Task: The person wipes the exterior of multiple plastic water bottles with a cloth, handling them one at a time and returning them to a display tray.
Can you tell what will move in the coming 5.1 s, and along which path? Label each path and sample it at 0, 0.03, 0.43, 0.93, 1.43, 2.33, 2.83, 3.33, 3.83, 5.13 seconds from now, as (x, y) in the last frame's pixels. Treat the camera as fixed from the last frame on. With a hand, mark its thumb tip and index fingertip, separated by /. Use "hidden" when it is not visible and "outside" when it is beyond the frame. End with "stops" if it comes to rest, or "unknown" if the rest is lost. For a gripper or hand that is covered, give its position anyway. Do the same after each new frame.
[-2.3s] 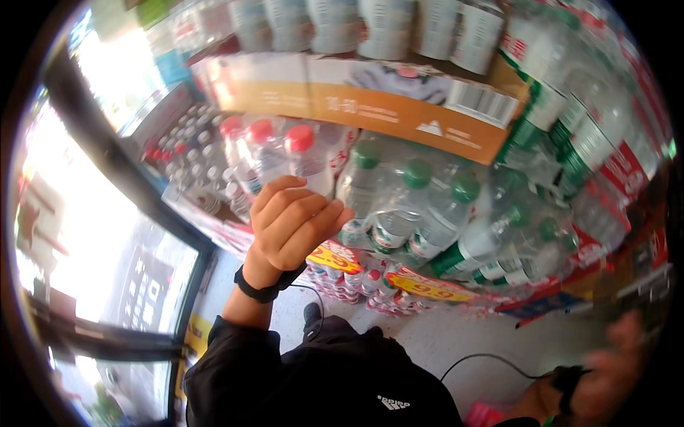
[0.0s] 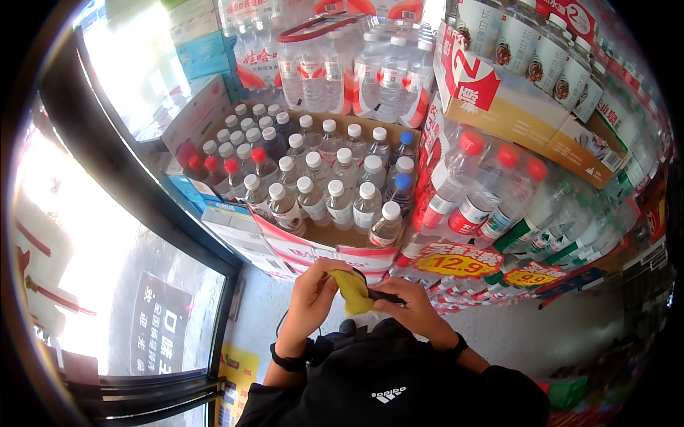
yellow and gray cloth: (356, 291) (357, 292) (366, 302) (403, 304) (393, 315) (381, 303) (389, 308) (398, 286) (406, 305) (380, 306)
left hand: (336, 279)/(349, 267) (333, 279)/(345, 267) (347, 272)/(360, 255) (386, 301)/(388, 285) (370, 304)/(380, 292) (384, 293)/(386, 295) (367, 338)/(379, 326) (375, 283)/(384, 273) (395, 319)/(412, 299) (368, 290)/(373, 291)
right hand: (373, 307)/(374, 290) (374, 304)/(374, 290) (401, 278)/(396, 281) (422, 278)/(413, 281) (410, 287)/(399, 292) (375, 317)/(374, 297) (396, 295)/(388, 285) (418, 282)/(408, 264) (413, 332)/(393, 325) (369, 332)/(366, 299)

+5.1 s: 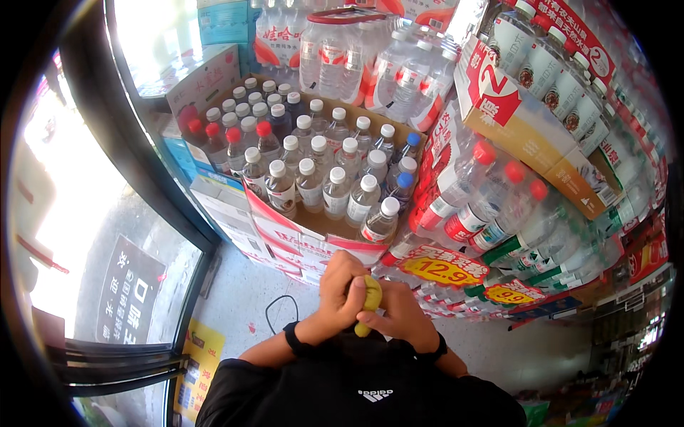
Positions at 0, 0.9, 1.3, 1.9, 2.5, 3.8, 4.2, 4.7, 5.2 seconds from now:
yellow and gray cloth: (369, 300) (396, 291) (342, 269) (300, 143) stops
white-capped water bottle with tiger label: (336, 196) (336, 196) (336, 196) (336, 196) (336, 196) (333, 213) (333, 208) (340, 193) (340, 193)
white-capped water bottle with white label: (310, 187) (310, 187) (310, 187) (310, 187) (310, 187) (307, 200) (309, 200) (327, 177) (327, 177)
left hand: (361, 281)/(365, 283) (381, 293)/(368, 293) (377, 286)/(369, 284) (299, 202)/(293, 188) (352, 222)/(348, 206) (327, 227)/(327, 212) (329, 206)/(317, 184) (346, 166)/(341, 140) (347, 143)/(344, 133)
right hand: (354, 325)/(353, 291) (412, 265)/(408, 282) (390, 283)/(385, 275) (386, 292)/(383, 287) (385, 292)/(381, 289) (387, 297)/(385, 293) (384, 306)/(381, 302) (372, 313)/(368, 307) (376, 321)/(371, 313)

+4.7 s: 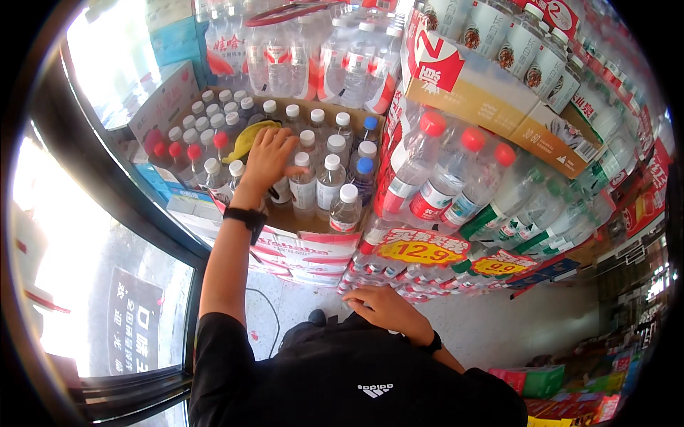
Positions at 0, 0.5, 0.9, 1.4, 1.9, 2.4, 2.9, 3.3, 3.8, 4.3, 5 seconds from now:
yellow and gray cloth: (246, 140) (246, 140) (246, 140) (246, 140) (246, 140) (246, 140) (246, 140) (246, 140) (244, 147) (378, 206) (531, 290)
white-capped water bottle with tiger label: (302, 187) (302, 187) (302, 187) (298, 202) (294, 211) (288, 214) (318, 288) (400, 285) (472, 298) (472, 301) (488, 334)
left hand: (305, 162)/(296, 137) (302, 139)/(298, 129) (310, 164)/(303, 158) (299, 187)/(288, 189) (297, 207)/(290, 195) (280, 198)/(280, 197) (295, 287)/(296, 283) (348, 227)/(329, 178) (239, 141)/(221, 138) (392, 149)/(382, 143) (508, 320)/(530, 296)
right hand: (354, 304)/(350, 299) (360, 312)/(354, 303) (357, 313)/(354, 306) (356, 312)/(353, 308) (348, 312)/(346, 309) (354, 311)/(352, 309) (341, 309)/(351, 262) (402, 315)/(414, 279) (459, 322)/(474, 301) (462, 324)/(477, 302) (479, 321)/(498, 294)

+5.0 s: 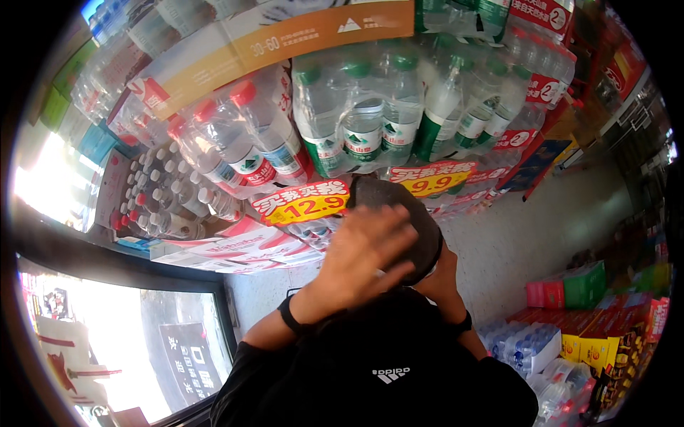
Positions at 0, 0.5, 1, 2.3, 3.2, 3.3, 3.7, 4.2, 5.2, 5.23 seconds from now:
yellow and gray cloth: (404, 219) (422, 260) (416, 238) (381, 283) (357, 282) (359, 283) (432, 234) (329, 241) (318, 242) (320, 247)
white-capped water bottle with tiger label: (419, 277) (438, 309) hidden (462, 255) (452, 258) (456, 258) (433, 254) (397, 246) (345, 208) (346, 211)
left hand: (406, 263)/(408, 227) (433, 230)/(436, 216) (420, 245)/(398, 186) (388, 342)/(325, 220) (263, 314)/(272, 248) (278, 304)/(280, 244) (403, 268)/(381, 167) (332, 260)/(323, 183) (351, 220)/(335, 185) (351, 214)/(333, 180)
right hand: (398, 265)/(418, 224) (416, 296)/(410, 241) (410, 271)/(422, 228) (462, 262)/(417, 226) (486, 269)/(430, 246) (482, 262)/(429, 239) (487, 236)/(447, 212) (398, 285)/(422, 246) (418, 261)/(402, 215) (429, 251)/(398, 216)

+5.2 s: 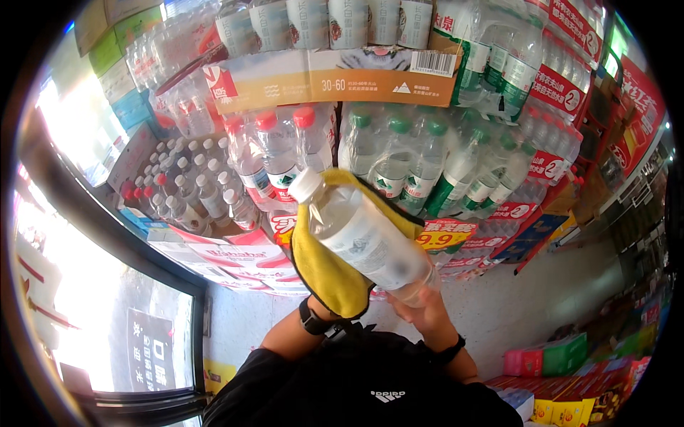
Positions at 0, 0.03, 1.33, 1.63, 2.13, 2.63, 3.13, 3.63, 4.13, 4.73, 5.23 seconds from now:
yellow and gray cloth: (333, 262) (335, 266) (327, 245) (327, 244) (371, 271) (326, 239) (320, 226) (317, 228) (376, 269) (424, 282) (423, 324)
white-capped water bottle with tiger label: (366, 237) (366, 239) (371, 227) (371, 223) (376, 213) (390, 238) (385, 237) (380, 248) (385, 217) (464, 291) (489, 332)
left hand: (369, 248)/(360, 217) (371, 243)/(361, 212) (361, 251)/(352, 220) (363, 249)/(356, 220) (393, 284)/(395, 262) (376, 262)/(367, 220) (369, 242)/(349, 196) (336, 227)/(327, 194) (379, 248)/(393, 219) (428, 289)/(447, 254) (437, 329)/(464, 294)
right hand: (420, 291)/(411, 254) (430, 284)/(407, 254) (425, 288)/(420, 245) (442, 282)/(419, 239) (413, 272)/(417, 243) (416, 289)/(453, 277) (437, 306)/(445, 250) (443, 301)/(427, 253) (392, 289)/(415, 290) (486, 296)/(480, 295) (551, 362)/(539, 361)

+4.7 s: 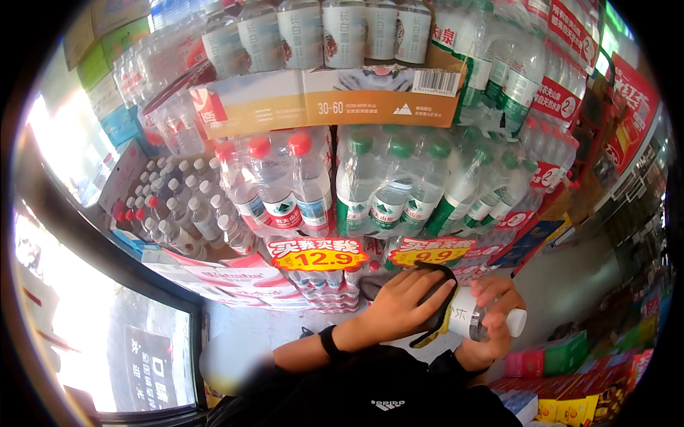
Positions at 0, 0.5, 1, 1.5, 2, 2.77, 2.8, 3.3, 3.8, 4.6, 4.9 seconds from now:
yellow and gray cloth: (427, 306) (428, 347) (432, 348) (417, 324) (431, 316) (445, 302) (443, 303) (390, 285) (354, 230) (345, 245) (354, 258)
white-capped water bottle with tiger label: (468, 315) (493, 352) (508, 337) (467, 244) (484, 244) (501, 229) (497, 228) (453, 187) outside (396, 42) (394, 43)
left hand: (431, 312)/(450, 279) (443, 350)/(468, 315) (445, 350)/(467, 296) (451, 300)/(462, 265) (452, 289)/(444, 250) (466, 279)/(453, 239) (465, 277)/(450, 236) (442, 263)/(458, 226) (372, 248)/(376, 222) (368, 253)/(378, 240) (378, 269)/(386, 251)
right hand: (491, 323)/(485, 319) (553, 377)/(542, 375) (585, 364)/(582, 327) (505, 179)/(479, 174) (532, 170)/(500, 175) (554, 129)/(526, 159) (550, 127)/(522, 155) (477, 46)/(454, 76) unknown

